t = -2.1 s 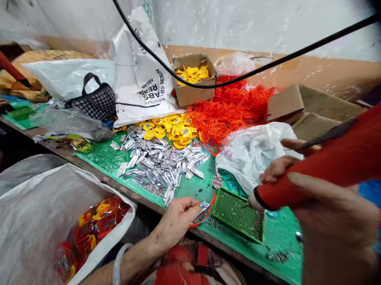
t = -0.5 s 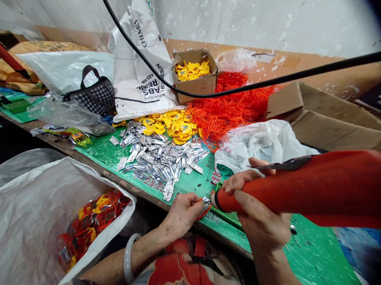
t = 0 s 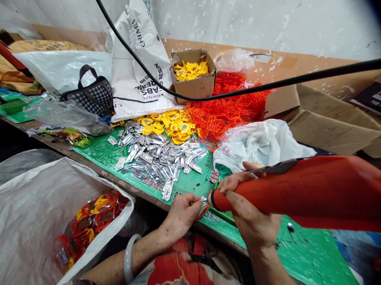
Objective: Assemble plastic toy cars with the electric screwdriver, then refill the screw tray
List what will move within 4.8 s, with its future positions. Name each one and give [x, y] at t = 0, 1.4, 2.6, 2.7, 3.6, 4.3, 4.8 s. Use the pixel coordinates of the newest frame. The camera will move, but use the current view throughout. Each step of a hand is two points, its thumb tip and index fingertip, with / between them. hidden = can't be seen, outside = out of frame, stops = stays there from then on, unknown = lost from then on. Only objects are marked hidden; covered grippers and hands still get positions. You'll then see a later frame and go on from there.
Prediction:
red electric screwdriver: [301, 190] [329, 198] [359, 129] [354, 115] stops
orange plastic toy car frame: [202, 210] [201, 191] [209, 200] [211, 197] [217, 199] [214, 202] [206, 209]
left hand: [204, 202]/[201, 212] [198, 210]/[206, 206] [204, 203]/[209, 199] [204, 206]/[210, 192] [202, 209]/[213, 204] [211, 221]/[215, 225] [204, 224]/[205, 235]
right hand: [229, 188]/[247, 164] [263, 196]/[284, 165] [267, 182]/[327, 166] [239, 199]/[252, 176] [227, 214]/[221, 211] [217, 222]/[215, 224] [209, 220]/[207, 216]

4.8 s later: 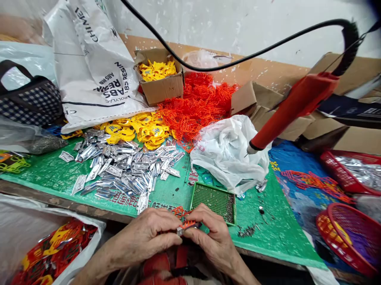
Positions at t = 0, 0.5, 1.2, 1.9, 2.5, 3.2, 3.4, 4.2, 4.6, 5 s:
red electric screwdriver: [292, 109] [292, 109] [261, 145] [257, 163] [269, 158] [246, 175] [240, 176] [241, 175] [243, 172] [242, 171]
orange plastic toy car frame: [183, 219] [185, 209] [182, 207] [182, 203] [183, 201] [178, 202] [177, 202] [179, 201] [178, 196] [178, 196]
left hand: [182, 235]/[185, 248] [178, 212]/[186, 210] [173, 209]/[174, 213] [175, 206]/[178, 201] [177, 206]/[179, 201] [180, 207]/[184, 206] [180, 206]/[184, 206] [179, 206]/[182, 199] [182, 207]/[187, 204] [182, 207]/[184, 211]

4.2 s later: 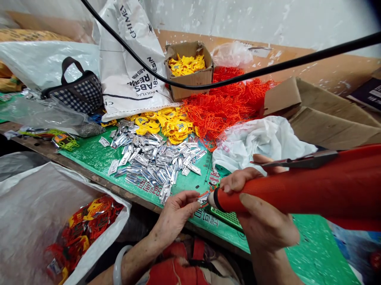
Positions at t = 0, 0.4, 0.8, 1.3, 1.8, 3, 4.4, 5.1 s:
red electric screwdriver: [310, 187] [316, 184] [315, 182] [314, 183] [322, 187] [320, 193] [314, 194] [305, 193]
orange plastic toy car frame: [201, 198] [202, 193] [201, 193] [201, 193] [201, 195] [195, 190] [199, 197] [197, 196]
left hand: [202, 203]/[203, 197] [205, 205]/[210, 202] [205, 205]/[207, 209] [205, 205]/[207, 210] [203, 210]/[205, 200] [195, 202]/[197, 211] [201, 204]/[199, 215] [200, 206]/[199, 216]
right hand: [238, 191]/[258, 158] [243, 189]/[262, 155] [246, 190]/[263, 154] [245, 193]/[263, 156] [249, 191]/[269, 156] [262, 192]/[278, 163] [242, 198]/[254, 168] [229, 197]/[236, 178]

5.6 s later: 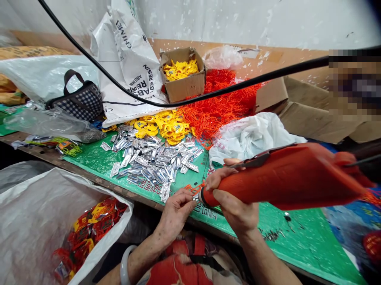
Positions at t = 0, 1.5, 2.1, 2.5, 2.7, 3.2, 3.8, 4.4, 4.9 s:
red electric screwdriver: [283, 179] [301, 171] [306, 164] [333, 140] [318, 135] stops
orange plastic toy car frame: [195, 191] [195, 213] [185, 215] [185, 199] [184, 200] [172, 203] [185, 187] [182, 179] [190, 188]
small silver side panel: hidden hidden hidden hidden hidden [189, 167] [193, 181] [187, 188] [195, 195]
left hand: [198, 201]/[200, 207] [189, 216]/[187, 208] [174, 210]/[170, 197] [173, 195]/[171, 190] [172, 195]/[170, 189] [165, 191]/[160, 180] [187, 193]/[183, 175] [187, 187]/[186, 175] [192, 197]/[192, 185]
right hand: [214, 189]/[219, 168] [261, 174]/[268, 167] [270, 165]/[278, 160] [269, 166]/[323, 152] [217, 166]/[216, 158] [194, 170]/[194, 173] [193, 184]/[187, 188] [190, 197]/[186, 180] [195, 195]/[194, 196]

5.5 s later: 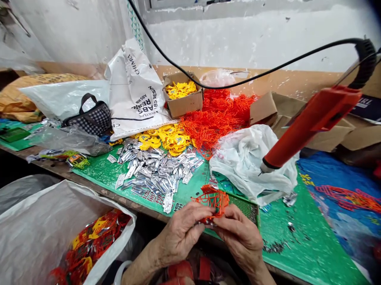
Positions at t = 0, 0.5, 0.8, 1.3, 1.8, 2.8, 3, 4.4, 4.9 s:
orange plastic toy car frame: [211, 203] [218, 210] [221, 211] [217, 207] [218, 207] [218, 207] [218, 208] [219, 204] [214, 206]
small silver side panel: [208, 222] [219, 232] [222, 236] [220, 230] hidden hidden hidden [218, 221] [216, 223]
left hand: [202, 226]/[218, 217] [204, 236]/[228, 227] [207, 238]/[231, 227] [205, 231]/[227, 222] [212, 232]/[227, 229] [212, 228]/[229, 230] [211, 230]/[226, 231] [206, 217]/[213, 225] [207, 220]/[210, 229]

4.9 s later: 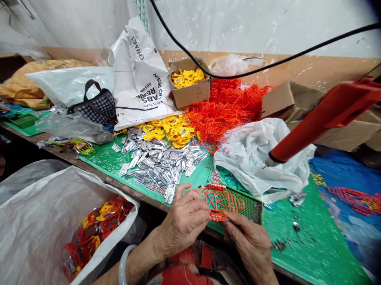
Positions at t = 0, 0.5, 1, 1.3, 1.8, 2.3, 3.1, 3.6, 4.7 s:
red electric screwdriver: [321, 119] [321, 119] [321, 119] [321, 119] [321, 119] [321, 119] [309, 137] [289, 162] [290, 165]
orange plastic toy car frame: [217, 201] [216, 206] [216, 209] [217, 209] [217, 208] [210, 218] [197, 217] [199, 210] [201, 209]
small silver side panel: [218, 218] [217, 223] hidden hidden hidden [207, 225] [198, 204] [201, 200] [204, 200]
left hand: [209, 214]/[212, 223] [205, 218]/[211, 224] [207, 227]/[221, 226] [211, 232]/[224, 226] [210, 230]/[222, 230] [207, 235]/[219, 238] [205, 210]/[209, 206] [207, 204]/[210, 196] [210, 206]/[214, 200]
right hand: [225, 222]/[219, 215] [223, 225]/[219, 220] [223, 232]/[218, 227] [224, 234]/[220, 231] [222, 232]/[217, 228] [207, 232]/[207, 228] [274, 138]/[278, 131] [250, 170]/[256, 171] [249, 174]/[260, 170]

